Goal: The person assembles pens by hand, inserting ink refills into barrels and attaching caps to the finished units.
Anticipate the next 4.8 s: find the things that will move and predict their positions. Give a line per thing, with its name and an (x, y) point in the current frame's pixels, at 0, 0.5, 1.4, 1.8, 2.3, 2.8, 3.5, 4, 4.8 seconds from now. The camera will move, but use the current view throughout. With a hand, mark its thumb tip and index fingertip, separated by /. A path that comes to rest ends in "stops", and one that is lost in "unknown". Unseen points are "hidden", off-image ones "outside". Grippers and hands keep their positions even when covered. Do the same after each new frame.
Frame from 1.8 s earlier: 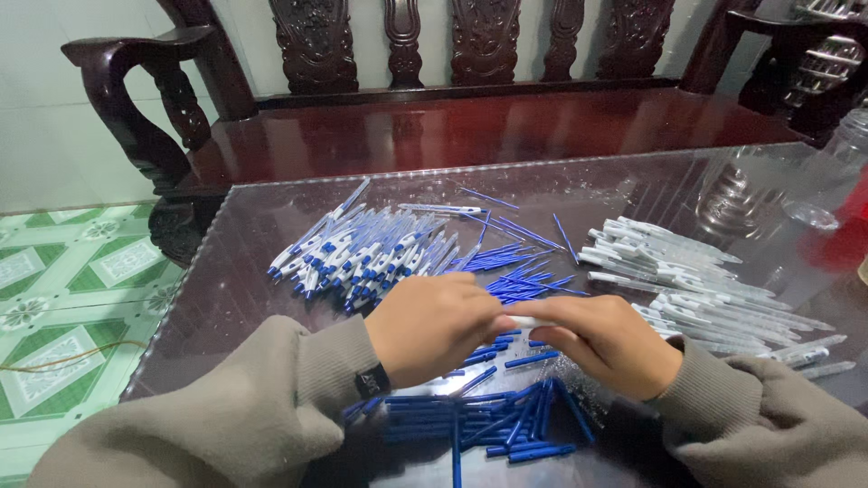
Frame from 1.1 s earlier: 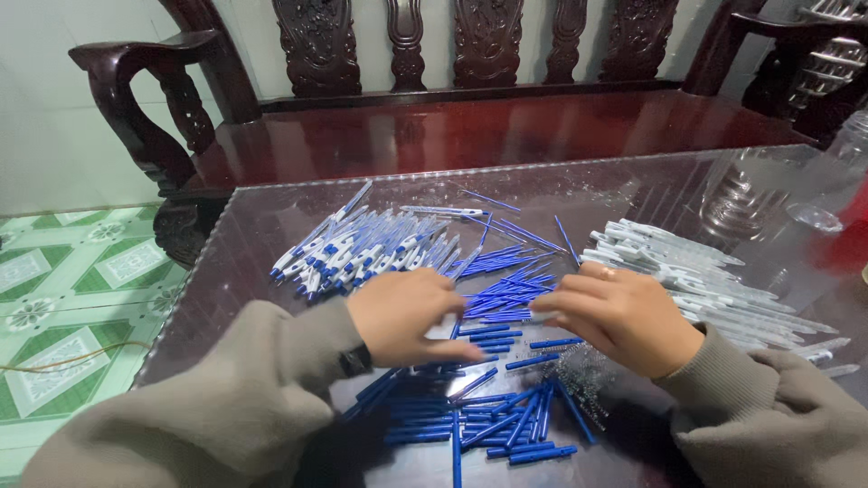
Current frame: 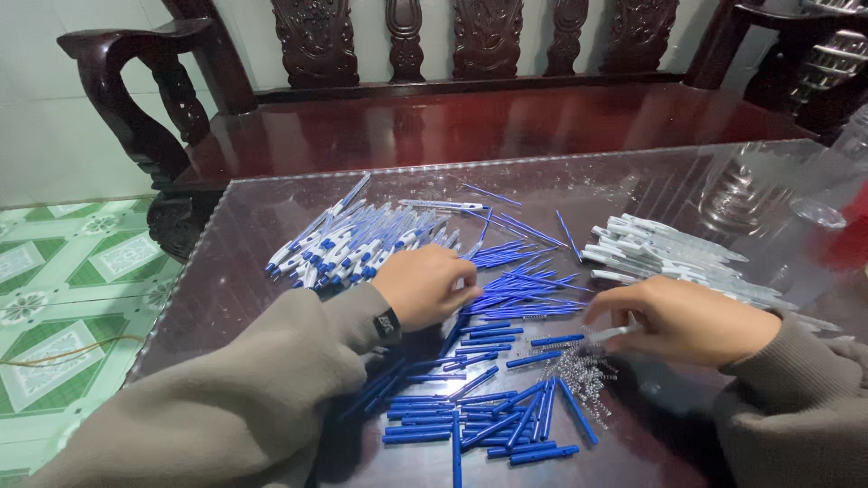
white and clear pen barrel: (613, 333) (618, 281) hidden hidden hidden hidden hidden hidden hidden
white and clear pen barrel: hidden hidden hidden (537, 310) (521, 300) (559, 299) (603, 299) (617, 296) (625, 294)
left hand: (480, 292)/(465, 292) (464, 291)/(441, 284) (512, 299)/(508, 295) (505, 299)/(498, 299) (511, 299)/(488, 336) (444, 334)/(417, 342) (459, 288)/(461, 290) (482, 286)/(486, 294) (440, 273)/(424, 264)
right hand: (597, 352)/(591, 334) (619, 285)/(613, 283) (549, 325)/(534, 271) (558, 317)/(531, 292) (564, 315)/(522, 291) (583, 295)/(538, 277) (610, 310)/(576, 298) (606, 304)/(573, 292) (635, 307)/(604, 308)

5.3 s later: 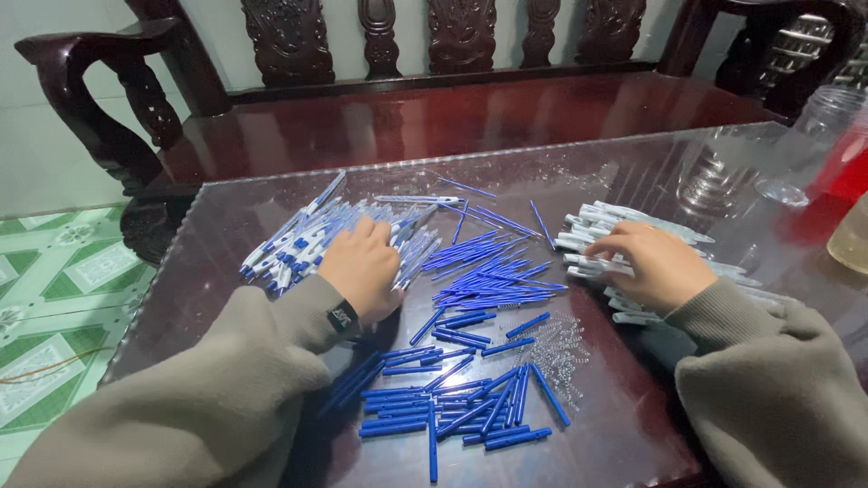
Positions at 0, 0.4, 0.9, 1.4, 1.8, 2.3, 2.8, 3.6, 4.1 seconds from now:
white and clear pen barrel: hidden hidden hidden (515, 311) (501, 309) (509, 307) (516, 306) (626, 275) (613, 255)
left hand: (406, 294)/(382, 275) (395, 276)/(389, 273) (475, 281)/(478, 267) (503, 320)/(459, 309) (492, 294)/(455, 348) (415, 328)/(400, 331) (487, 305)/(473, 302) (424, 264)/(415, 250) (425, 273)/(397, 266)
right hand: (609, 279)/(589, 258) (583, 276)/(582, 251) (533, 304)/(512, 252) (533, 317)/(516, 303) (540, 314)/(494, 290) (553, 289)/(511, 273) (541, 310)/(495, 298) (612, 275)/(591, 270) (610, 263)/(601, 251)

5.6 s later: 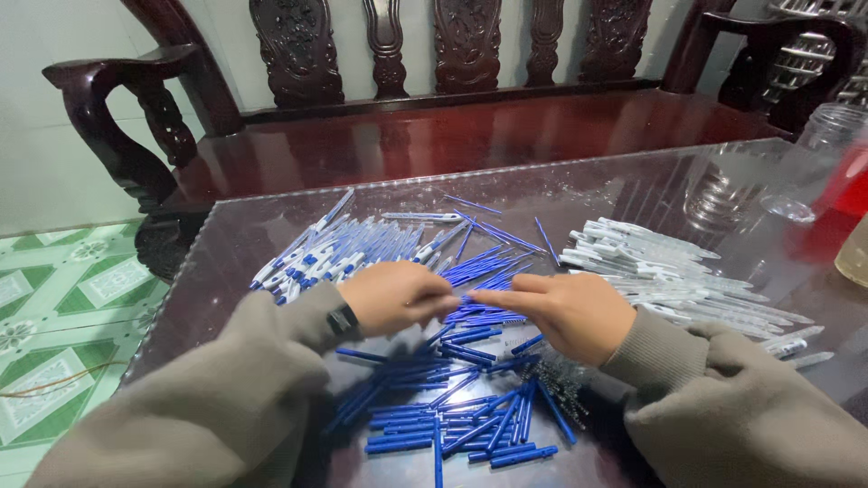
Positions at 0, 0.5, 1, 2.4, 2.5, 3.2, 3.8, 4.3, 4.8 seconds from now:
white and clear pen barrel: (468, 297) (505, 296) (544, 295) (599, 255) hidden hidden hidden hidden hidden
white and clear pen barrel: hidden hidden hidden hidden hidden (493, 306) (487, 307) (533, 285) (511, 309)
left hand: (456, 302)/(443, 319) (416, 344)/(410, 340) (471, 293)/(463, 295) (407, 296)/(398, 293) (418, 285)/(412, 286) (476, 307)/(448, 302) (477, 308)/(461, 322) (434, 357)/(420, 351) (503, 317)/(497, 325)
right hand: (522, 303)/(480, 294) (549, 276)/(502, 263) (537, 293)/(503, 286) (574, 278)/(580, 246) (547, 276)/(549, 227) (511, 312)/(508, 302) (512, 316)/(475, 298) (542, 296)/(519, 277) (532, 300)/(514, 301)

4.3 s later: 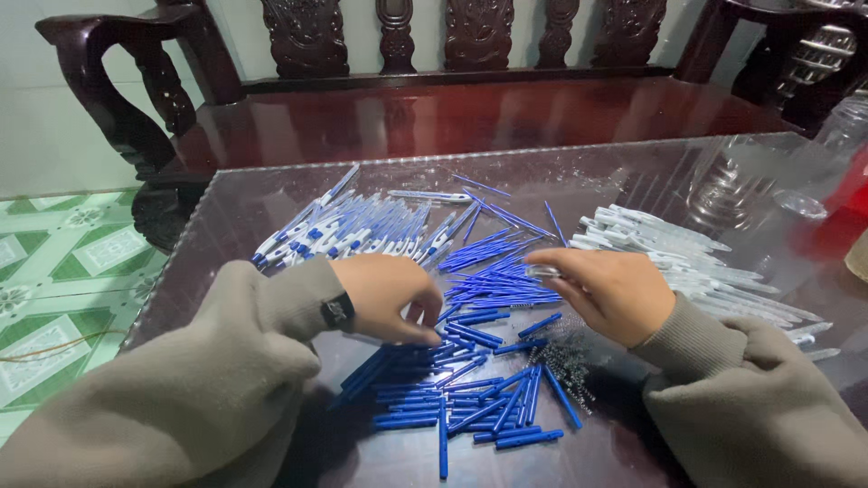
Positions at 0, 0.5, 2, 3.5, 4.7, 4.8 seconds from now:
white and clear pen barrel: (545, 271) (522, 293) (621, 260) hidden hidden hidden
left hand: (442, 338)/(427, 332) (513, 302)/(505, 309) (410, 264)/(411, 269) (469, 292)/(445, 303) (455, 279)/(438, 255) (445, 273)/(430, 252)
right hand: (554, 282)/(531, 262) (544, 286)/(526, 285) (608, 279)/(597, 257) (552, 293)/(504, 279) (588, 316)/(562, 296) (597, 313)/(572, 302)

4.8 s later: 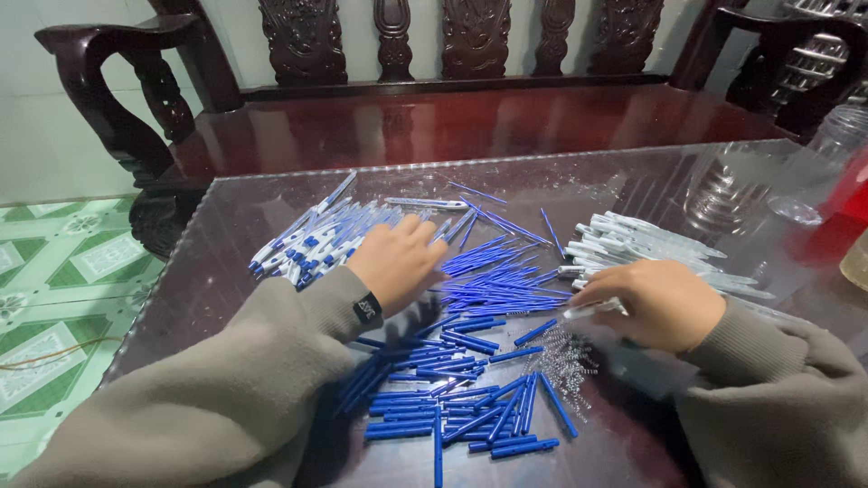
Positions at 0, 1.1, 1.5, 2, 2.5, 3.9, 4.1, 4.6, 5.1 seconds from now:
white and clear pen barrel: hidden hidden (467, 296) (520, 279) (525, 300) (591, 250) (597, 244) hidden hidden
left hand: (444, 279)/(429, 257) (446, 249)/(448, 243) (432, 294)/(432, 287) (429, 305)/(411, 328) (515, 306)/(491, 303) (425, 269)/(418, 262) (424, 266)/(412, 266) (463, 278)/(462, 270) (451, 288)/(448, 289)
right hand: (597, 318)/(571, 307) (476, 275)/(459, 221) (476, 298)/(464, 297) (516, 285)/(490, 281) (529, 306)/(515, 312) (585, 261)/(582, 249) (581, 259)/(581, 238) (488, 310)/(477, 250) (498, 304)/(481, 293)

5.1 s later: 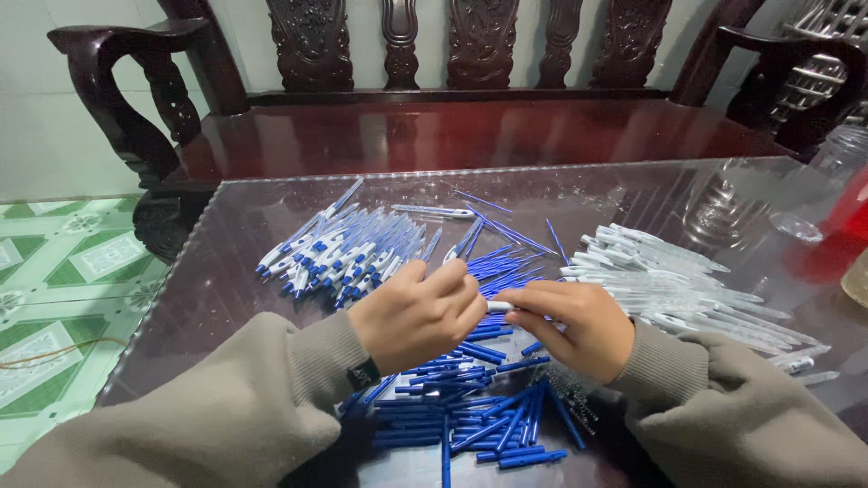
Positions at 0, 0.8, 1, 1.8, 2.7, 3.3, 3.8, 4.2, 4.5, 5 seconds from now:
white and clear pen barrel: (499, 306) hidden hidden (600, 319) (607, 263) hidden hidden hidden hidden hidden
white and clear pen barrel: hidden hidden hidden hidden hidden hidden (503, 301) (498, 300) (509, 299) (527, 299)
left hand: (465, 298)/(461, 298) (430, 324)/(406, 350) (441, 368)/(399, 351) (465, 287)/(430, 265) (429, 265)/(427, 275) (466, 258)/(467, 252) (469, 294)/(462, 301) (489, 297)/(455, 311) (431, 318)/(411, 333) (517, 308)/(505, 317)
right hand: (511, 314)/(494, 303) (547, 287)/(497, 274) (545, 287)/(495, 274) (598, 337)/(576, 329) (596, 276)/(588, 269) (535, 282)/(528, 221) (519, 311)/(504, 295) (535, 299)/(495, 283) (553, 285)/(513, 270) (540, 302)/(516, 293)

